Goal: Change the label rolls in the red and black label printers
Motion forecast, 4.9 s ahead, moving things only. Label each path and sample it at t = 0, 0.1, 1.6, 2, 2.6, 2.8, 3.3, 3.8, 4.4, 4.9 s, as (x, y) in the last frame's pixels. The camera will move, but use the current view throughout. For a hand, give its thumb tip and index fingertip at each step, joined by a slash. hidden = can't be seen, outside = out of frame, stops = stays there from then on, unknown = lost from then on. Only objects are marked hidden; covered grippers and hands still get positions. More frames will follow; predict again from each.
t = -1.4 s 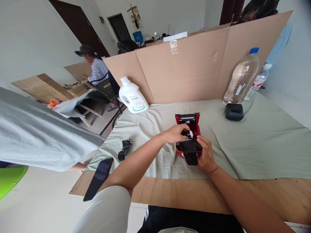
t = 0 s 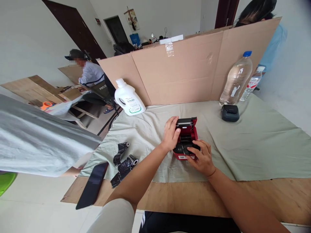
red label printer: (185, 140) (186, 141) (180, 138) (149, 117) (136, 116) stops
black label printer: (230, 113) (230, 113) (230, 113) (230, 113) (230, 113) (230, 113) (230, 113) (214, 112) (184, 146) (185, 147)
left hand: (179, 129)/(179, 117) (176, 138)/(179, 126) (165, 137)/(168, 132) (139, 114)/(143, 114) (128, 111)/(126, 108) (157, 119)/(158, 115) (183, 147)/(183, 138) (183, 147)/(183, 139) (174, 142)/(178, 137) (176, 144)/(179, 137)
right hand: (188, 153)/(188, 149) (188, 154)/(188, 148) (194, 149)/(192, 137) (187, 152)/(187, 140) (183, 157)/(181, 147) (180, 164)/(178, 149) (206, 125)/(209, 120) (211, 118)/(219, 110) (182, 156)/(185, 145) (188, 146)/(191, 137)

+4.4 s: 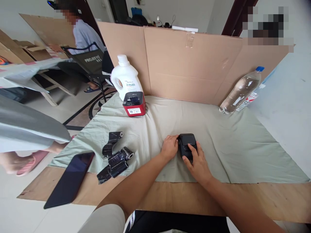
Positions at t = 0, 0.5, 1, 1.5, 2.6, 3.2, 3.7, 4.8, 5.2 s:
black label printer: (188, 146) (187, 146) (187, 146) (188, 146) (189, 145) (188, 146) (187, 146) (188, 146) (195, 143)
black marbled label roll: (118, 164) (118, 164) (118, 164) (118, 164) (118, 164) (118, 164) (118, 164) (153, 167) (185, 150)
small black and white label roll: hidden hidden hidden hidden (189, 139) (190, 140) (190, 139) (167, 149) (152, 156)
left hand: (177, 140)/(179, 135) (178, 142)/(180, 135) (179, 144)/(181, 132) (181, 144)/(181, 133) (185, 137)/(186, 137) (188, 142)/(187, 138) (191, 140)/(191, 137) (149, 173)/(153, 158) (185, 158)/(183, 148)
right hand: (185, 156)/(188, 144) (191, 145)/(194, 137) (191, 146)/(196, 136) (193, 145)/(196, 139) (196, 144)/(193, 139) (197, 144)/(194, 140) (195, 146)/(194, 140) (193, 146)/(194, 140) (195, 155)/(193, 147)

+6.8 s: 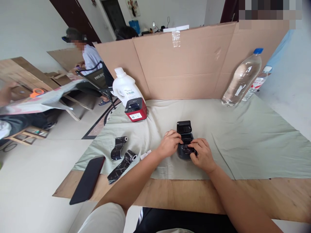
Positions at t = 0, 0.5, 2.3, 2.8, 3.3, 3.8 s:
red label printer: (136, 110) (136, 110) (136, 110) (136, 110) (137, 110) (172, 121)
black label printer: (185, 142) (187, 145) (228, 110) (231, 113) stops
left hand: (176, 141)/(184, 144) (181, 137)/(184, 132) (183, 153)/(184, 144) (138, 117)/(138, 117) (128, 110)/(132, 110) unknown
right hand: (194, 152)/(188, 147) (188, 153)/(188, 147) (222, 115)/(235, 107) (169, 127)/(169, 119) (138, 117)/(140, 107) (179, 141)/(185, 124)

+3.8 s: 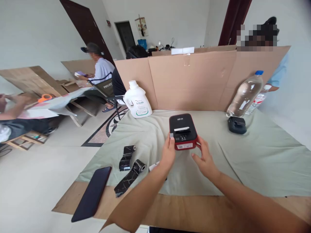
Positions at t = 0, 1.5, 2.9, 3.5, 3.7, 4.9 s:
red label printer: (183, 131) (199, 148) (200, 146) stops
black marbled label roll: hidden hidden hidden (160, 151) (151, 156) (153, 152)
black marbled label roll: (127, 157) (127, 157) (127, 157) hidden hidden (198, 150)
right hand: (192, 152)/(197, 135) (206, 155)/(211, 144) (215, 157)/(210, 147) (215, 157)/(209, 147) (214, 156)/(209, 147) (206, 156)/(211, 147)

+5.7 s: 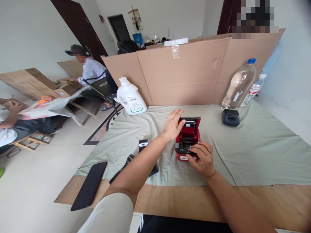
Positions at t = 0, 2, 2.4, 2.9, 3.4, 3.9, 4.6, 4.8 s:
red label printer: (188, 140) (172, 138) (141, 116) stops
left hand: (184, 121)/(184, 114) (157, 137)/(161, 132) (132, 112)/(136, 112) unknown
right hand: (188, 154)/(190, 151) (191, 153)/(188, 140) (185, 153)/(185, 144) (184, 153)/(183, 146) (181, 155)/(183, 145) (184, 177)/(186, 162) (220, 117)/(233, 113) (219, 117)/(230, 114)

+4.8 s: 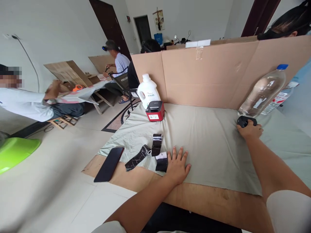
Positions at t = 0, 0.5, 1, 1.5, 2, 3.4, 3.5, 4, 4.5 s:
black label printer: (246, 122) (195, 155) (196, 155) (195, 156) (195, 157) (197, 153) stops
black marbled label roll: hidden hidden hidden hidden hidden (203, 152) (199, 149) (147, 163) (154, 162)
small black and white label roll: (162, 162) (162, 162) (162, 162) (162, 162) (162, 162) hidden hidden hidden (177, 161)
left hand: (190, 165)/(187, 152) (185, 164)/(186, 153) (185, 160)/(188, 152) (187, 151)/(188, 141) (188, 153)/(190, 141) (198, 150)/(199, 146) (194, 146)/(194, 141) (148, 158)/(149, 152) (177, 155)/(180, 153)
right hand: (236, 123)/(248, 121) (190, 166)/(195, 153) (199, 154)/(203, 144) (198, 158)/(205, 146) (198, 158)/(205, 146) (204, 157)/(207, 148) (204, 158)/(206, 148) (202, 157)/(203, 148) (201, 157)/(204, 148)

